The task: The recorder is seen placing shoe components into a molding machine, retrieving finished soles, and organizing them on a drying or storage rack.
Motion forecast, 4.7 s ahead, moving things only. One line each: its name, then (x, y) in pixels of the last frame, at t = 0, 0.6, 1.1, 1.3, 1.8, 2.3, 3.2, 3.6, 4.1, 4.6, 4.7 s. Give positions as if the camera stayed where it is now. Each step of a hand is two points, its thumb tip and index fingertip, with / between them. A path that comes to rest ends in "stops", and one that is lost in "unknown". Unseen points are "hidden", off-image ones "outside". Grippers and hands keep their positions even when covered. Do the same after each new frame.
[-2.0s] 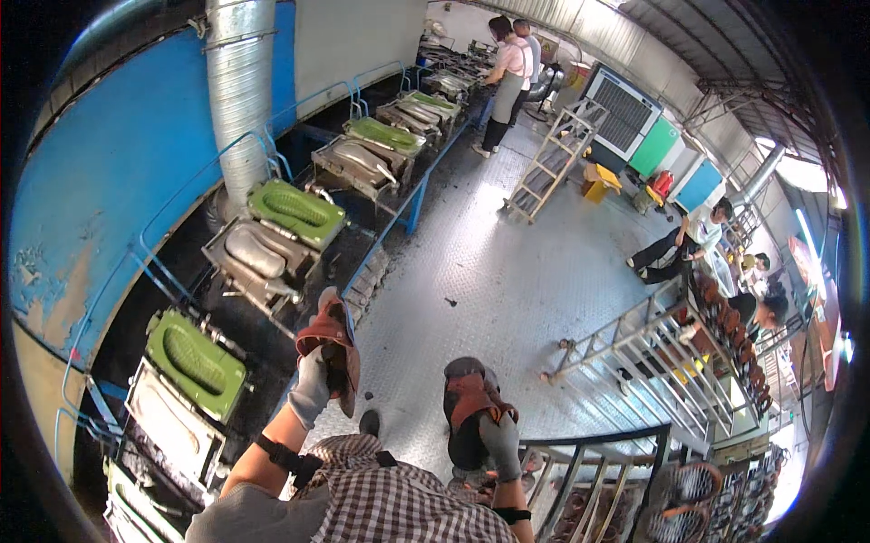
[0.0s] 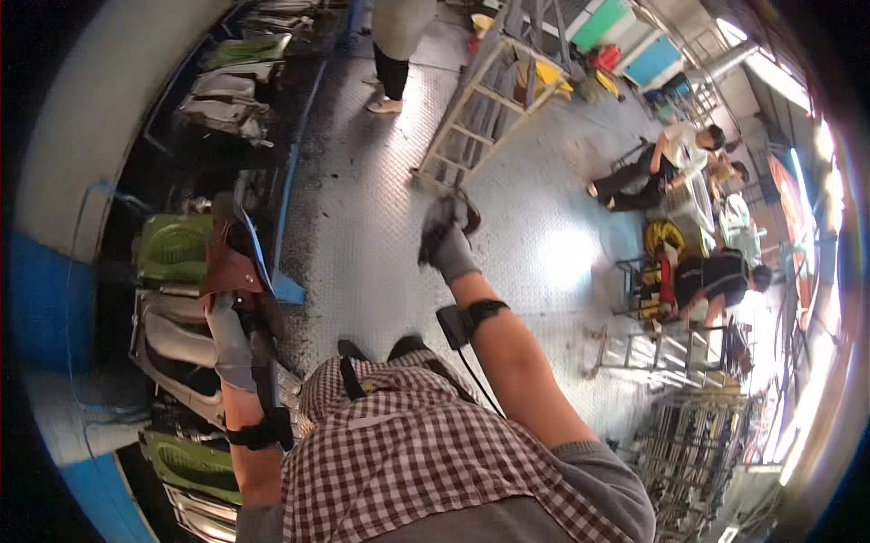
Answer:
brown sandal upper with blue insole: (228, 265) (230, 204) (267, 122) (264, 93) (279, 37) (284, 14) (249, 51) (232, 68) (222, 106) (250, 110) (251, 105)
brown sandal upper with blue insole: (256, 285) (259, 199) (294, 97) (290, 75) (301, 24) (299, 1) (308, 0) stops
brown sandal upper with blue insole: (438, 228) (363, 99) (350, 67) (351, 54) (340, 14) outside outside stops
brown sandal upper with blue insole: (462, 217) (390, 83) (366, 51) (364, 41) (353, 5) outside outside stops
silver metal shoe last: (224, 86) (224, 86) (224, 86) (224, 86) (224, 86) (224, 86) (243, 99) (256, 101) (261, 102) hidden hidden
left hand: (226, 292)/(228, 283) (233, 216)/(233, 216) (273, 114)/(275, 114) (274, 87)/(274, 85) (299, 30)/(291, 33) (298, 7)/(300, 12) (238, 126)/(240, 130) (248, 112)/(253, 118) (255, 126)/(258, 126) (254, 128)/(265, 113) (252, 113)/(259, 110)
right hand: (433, 256)/(433, 234) (386, 103)/(395, 99) (372, 65)/(369, 57) (370, 52)/(368, 46) (355, 12)/(358, 10) outside (270, 45)/(267, 47) (250, 64)/(242, 60) (241, 111)/(238, 119) (283, 109)/(273, 115) (287, 104)/(275, 107)

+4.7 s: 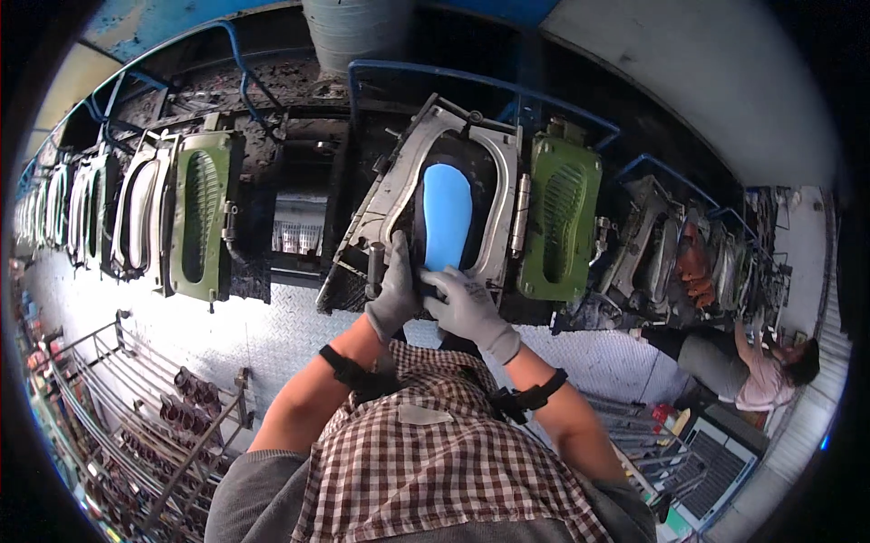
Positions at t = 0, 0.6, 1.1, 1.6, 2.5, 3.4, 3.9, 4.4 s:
brown sandal upper with blue insole: (446, 217) (454, 221) (477, 185) (476, 201) stops
left hand: (408, 237)/(440, 233) (458, 200)/(453, 183) (503, 234)/(500, 193) (673, 349)/(673, 323) (695, 316)/(691, 303) (684, 345)/(694, 329) (658, 265)/(656, 244) (654, 252)/(639, 234)
right hand: (431, 293)/(429, 271) (467, 239)/(485, 219) (527, 210)/(533, 187) (639, 197)/(641, 187) (709, 225)/(707, 221) (718, 238)/(715, 230) (680, 278)/(691, 265) (694, 272)/(694, 263)

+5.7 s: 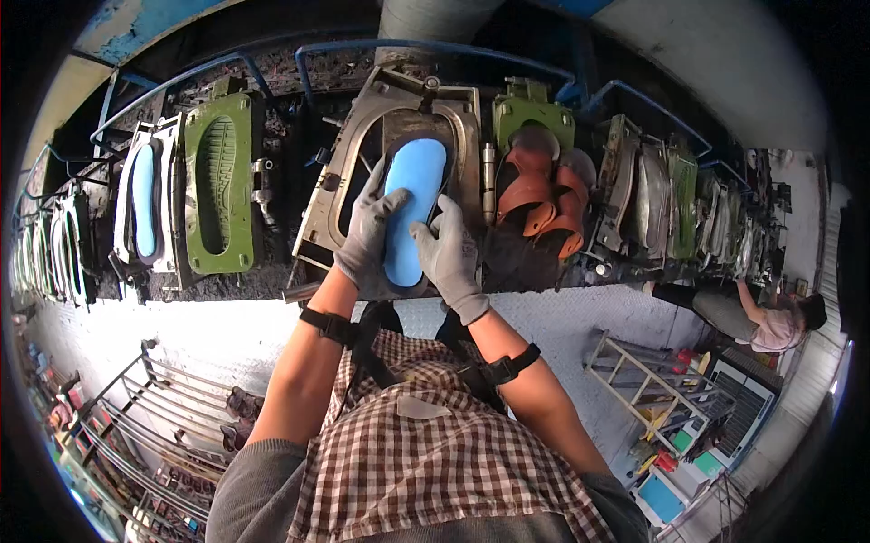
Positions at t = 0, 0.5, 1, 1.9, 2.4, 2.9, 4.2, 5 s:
brown sandal upper with blue insole: (412, 208) (419, 179) (476, 190) stops
brown sandal upper with blue insole: (526, 187) (526, 187) (546, 199) (684, 195) (661, 204) (640, 220) (670, 214) (670, 214)
brown sandal upper with blue insole: (567, 206) (567, 206) (602, 225) (722, 226) (722, 226) (722, 226) (747, 237) (747, 224)
silver metal shoe last: (650, 197) (650, 197) (650, 197) (622, 194) hidden hidden hidden hidden
silver metal shoe last: hidden hidden (718, 223) (718, 223) (718, 223) (718, 223) (718, 223) (693, 250)
left hand: (405, 193)/(390, 159) (425, 198)/(396, 166) (513, 193)/(512, 176) (627, 174)/(620, 174) (611, 218)/(620, 223) (642, 204)/(621, 180) (723, 251)/(726, 228) (700, 238)/(694, 230)
right hand: (412, 225)/(438, 200) (488, 217)/(497, 187) (617, 241)/(624, 217) (682, 222)/(670, 218) (642, 244)/(642, 229) (633, 228)/(640, 215) (722, 254)/(717, 246) (714, 232)/(713, 227)

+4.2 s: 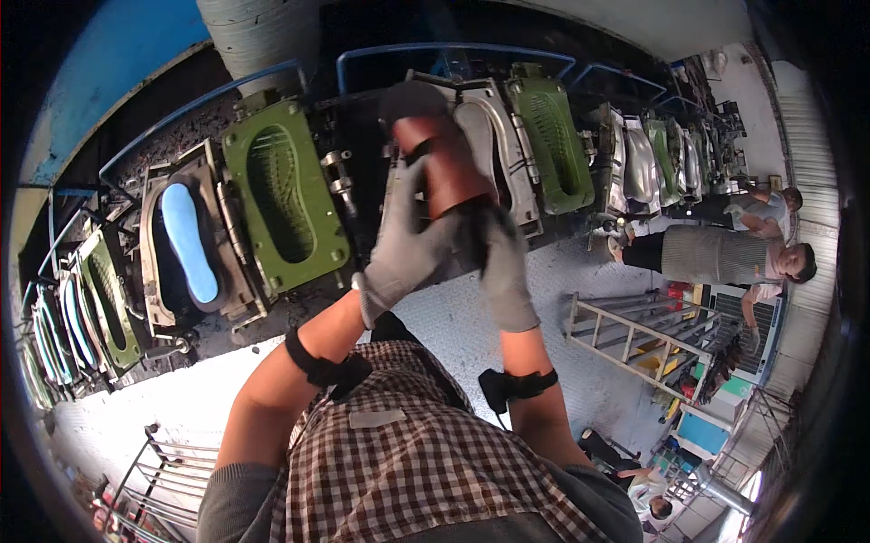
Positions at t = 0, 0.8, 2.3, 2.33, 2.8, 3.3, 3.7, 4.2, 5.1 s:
brown sandal upper with blue insole: (442, 160) (497, 119) (507, 173) (505, 179) (181, 194) stops
brown sandal upper with blue insole: hidden hidden hidden hidden outside outside outside outside (653, 299)
brown sandal upper with blue insole: hidden hidden hidden hidden outside outside outside outside (642, 300)
brown sandal upper with blue insole: hidden hidden hidden hidden outside outside outside outside (660, 255)
brown sandal upper with blue insole: hidden hidden hidden hidden outside outside outside outside (685, 257)
silver metal shoe last: (478, 136) (471, 218) hidden hidden hidden hidden hidden hidden hidden
left hand: (441, 217)/(423, 164) (467, 195)/(461, 184) (472, 244)/(449, 229) (479, 262)/(440, 243) outside outside outside outside (623, 308)/(620, 302)
right hand: (483, 213)/(481, 199) (467, 175)/(461, 167) (508, 180)/(500, 158) (510, 187)/(501, 164) (369, 503)/(355, 516) outside outside outside (675, 264)/(679, 258)

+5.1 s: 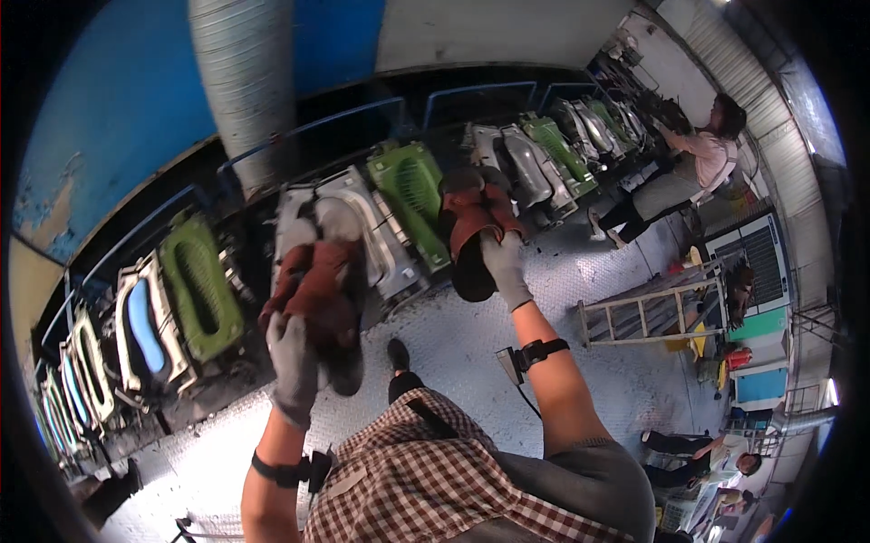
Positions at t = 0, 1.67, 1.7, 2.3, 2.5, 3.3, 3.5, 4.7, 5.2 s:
brown sandal upper with blue insole: (288, 285) (345, 172) (337, 178) (343, 266) (345, 269) (346, 231) (361, 220) stops
brown sandal upper with blue insole: (333, 296) (545, 158) (545, 158) (545, 158) (545, 158) (545, 158) (553, 156) (524, 181) (521, 169)
brown sandal upper with blue insole: (466, 231) (561, 153) stops
brown sandal upper with blue insole: (499, 210) (578, 157) stops
silver metal shoe last: (343, 221) (354, 263) (356, 264) hidden hidden hidden hidden hidden hidden
left hand: (295, 316)/(299, 310) (335, 242)/(350, 246) (335, 246)/(349, 249) (331, 259)/(321, 251) (333, 244)/(316, 237) (343, 228)/(316, 224) (465, 184)/(450, 171) (538, 204)/(529, 197) (516, 158)/(490, 154)
right hand: (483, 228)/(496, 218) (373, 206)/(369, 181) (366, 217)/(357, 193) (357, 265)/(359, 243) (365, 269)/(366, 246) (533, 183)/(559, 168) (558, 181)/(563, 178) (537, 191)/(533, 179) (529, 173)/(525, 157)

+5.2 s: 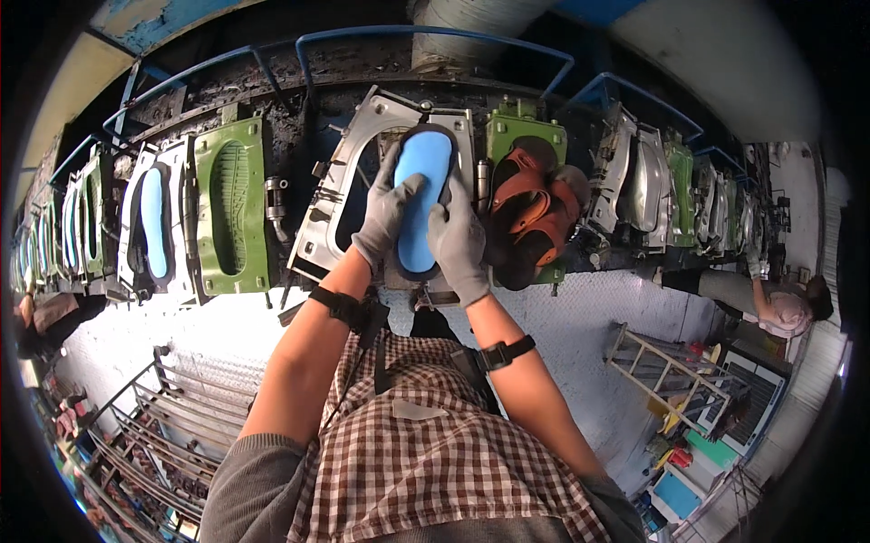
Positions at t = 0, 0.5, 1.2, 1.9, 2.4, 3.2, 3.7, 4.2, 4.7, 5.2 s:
brown sandal upper with blue insole: (518, 201) (527, 187) (666, 191) (651, 183) (640, 212) (659, 186) stops
brown sandal upper with blue insole: (555, 221) (562, 214) (735, 214) (735, 214) (735, 214) (745, 212) (758, 232) (762, 213) (742, 225) (737, 229)
silver metal shoe last: (647, 183) (647, 183) (658, 185) (623, 238) hidden hidden hidden hidden hidden hidden
left hand: (420, 178)/(401, 148) (502, 209)/(492, 162) (651, 204)/(646, 173) (605, 213)/(616, 214) (648, 196)/(621, 169) (687, 231)/(685, 194) (719, 250)/(713, 224) (712, 206)/(704, 204) (703, 258)/(696, 251) (714, 218)/(700, 207)
right hand: (439, 209)/(456, 179) (547, 244)/(580, 218) (667, 229)/(669, 217) (643, 230)/(644, 214) (638, 221)/(642, 206) (705, 223)/(714, 209) (733, 249)/(732, 242) (738, 219)/(738, 213) (713, 248)/(711, 241) (705, 236)/(705, 222)

